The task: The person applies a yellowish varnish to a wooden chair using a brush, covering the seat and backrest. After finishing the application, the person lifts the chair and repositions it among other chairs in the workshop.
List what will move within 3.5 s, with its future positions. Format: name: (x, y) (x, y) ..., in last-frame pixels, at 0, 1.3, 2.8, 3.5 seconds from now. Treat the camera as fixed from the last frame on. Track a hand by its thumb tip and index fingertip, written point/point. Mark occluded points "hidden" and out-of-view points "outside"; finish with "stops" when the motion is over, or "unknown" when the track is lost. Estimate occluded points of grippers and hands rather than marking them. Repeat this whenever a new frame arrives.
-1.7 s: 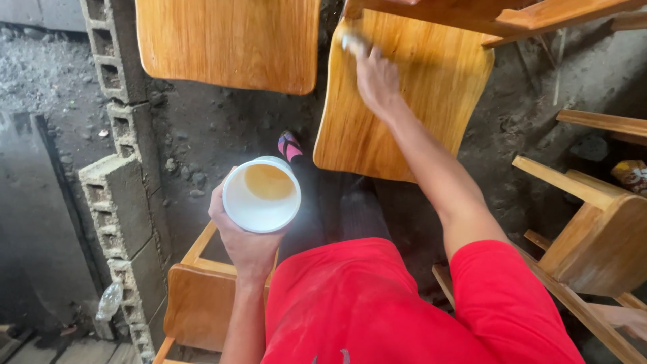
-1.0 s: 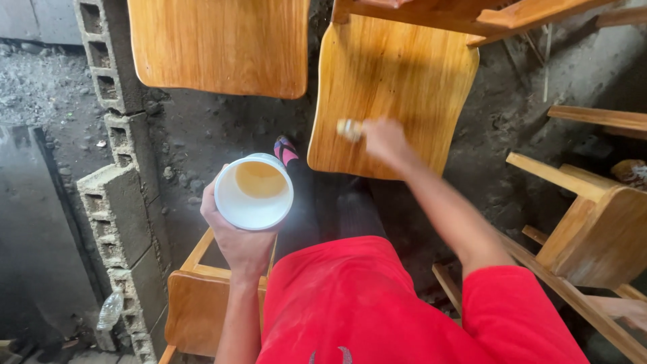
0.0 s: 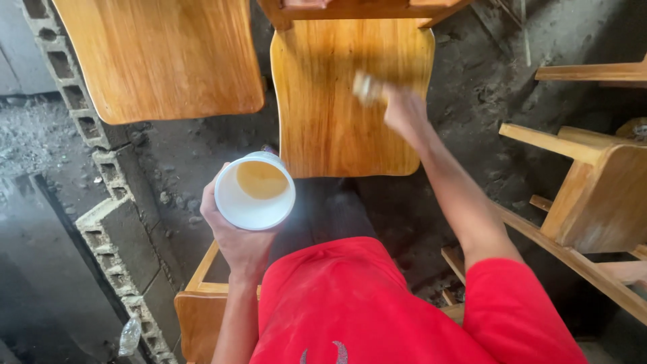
white plastic varnish cup: (255, 192) (286, 264) (546, 231) (634, 261)
paintbrush with yellow handle: (378, 91) (407, 143) outside outside
left hand: (290, 204)/(215, 177) (325, 267)/(249, 257) (574, 244)/(506, 226) outside/(595, 244)
right hand: (393, 103)/(385, 93) (419, 169)/(413, 151) outside outside

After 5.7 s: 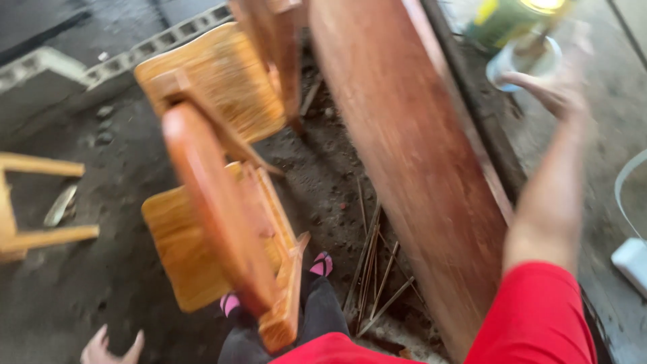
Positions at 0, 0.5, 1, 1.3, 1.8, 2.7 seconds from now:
left hand: (140, 329)/(107, 321) (125, 299)/(135, 302) outside outside outside outside
right hand: (501, 79)/(579, 24) (336, 104)/(339, 64) (49, 320)/(24, 287) outside outside outside

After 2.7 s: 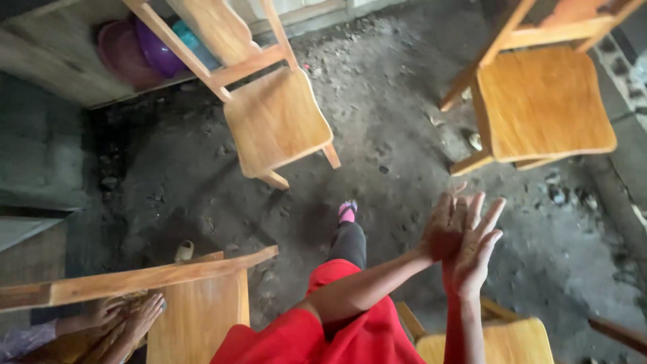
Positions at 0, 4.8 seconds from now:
left hand: (461, 203)/(461, 185) outside
right hand: (498, 234)/(502, 201) outside

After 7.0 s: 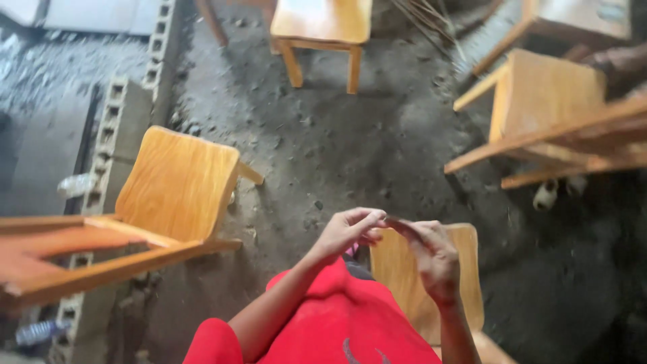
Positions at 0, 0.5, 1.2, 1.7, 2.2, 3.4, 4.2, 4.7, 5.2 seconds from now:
wooden chair with reddish backrest: (170, 192) (170, 192) (139, 176) (129, 167) (118, 158) (100, 86) hidden hidden hidden
small piece of sandpaper: (398, 224) (368, 171) (322, 111) (316, 44) (316, 46) (290, 51) (306, 77) (321, 82) (292, 89)
left hand: (378, 215)/(385, 216) (221, 292)/(219, 309) (121, 269)/(115, 302) unknown
right hand: (407, 234)/(397, 219) (374, 170)/(368, 163) (325, 108)/(322, 108) (319, 38)/(316, 45) (311, 43)/(310, 45) (287, 44)/(287, 49) (305, 71)/(300, 71) (319, 76)/(315, 77) (293, 84)/(291, 84)

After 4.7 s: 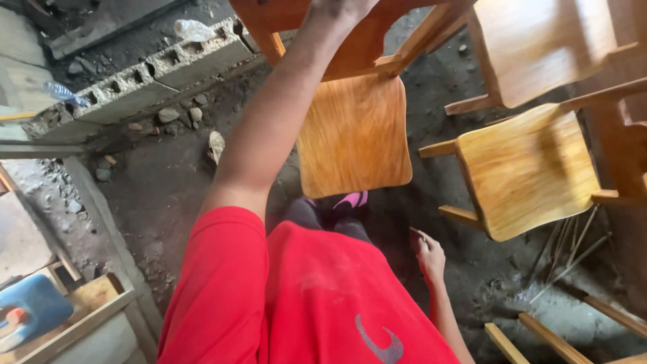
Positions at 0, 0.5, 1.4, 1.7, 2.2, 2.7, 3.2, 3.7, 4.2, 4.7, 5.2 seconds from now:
wooden chair with reddish backrest: hidden hidden (321, 99) (334, 109) (329, 90) (327, 49) stops
small piece of sandpaper: (417, 240) (392, 223) (301, 266) (299, 243) (339, 150) (330, 57) outside outside outside outside outside
right hand: (421, 237)/(419, 229) (397, 224)/(397, 216) (302, 267)/(299, 263) (300, 248)/(303, 241) (338, 155)/(348, 149) outside outside outside outside outside outside

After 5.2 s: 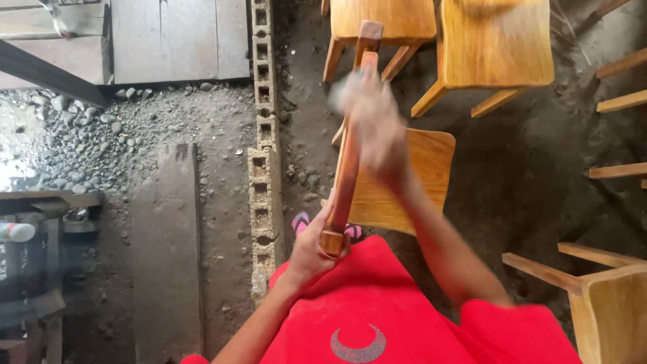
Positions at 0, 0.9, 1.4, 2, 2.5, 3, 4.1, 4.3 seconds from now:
small piece of sandpaper: (342, 95) (414, 98) (365, 94) (368, 87) hidden hidden hidden hidden
left hand: (348, 235)/(332, 192) (347, 184)/(331, 142) (352, 133)/(345, 96) (350, 136)/(340, 106) (353, 167)/(330, 123) (354, 169)/(337, 129) (334, 175)/(337, 142) (362, 237)/(337, 169)
right hand: (359, 116)/(341, 98) (430, 104)/(423, 91) (360, 116)/(364, 87) (364, 96)/(368, 75) (362, 126)/(359, 104) (357, 141)/(362, 114) (352, 107)/(337, 102) (366, 65)/(346, 65)

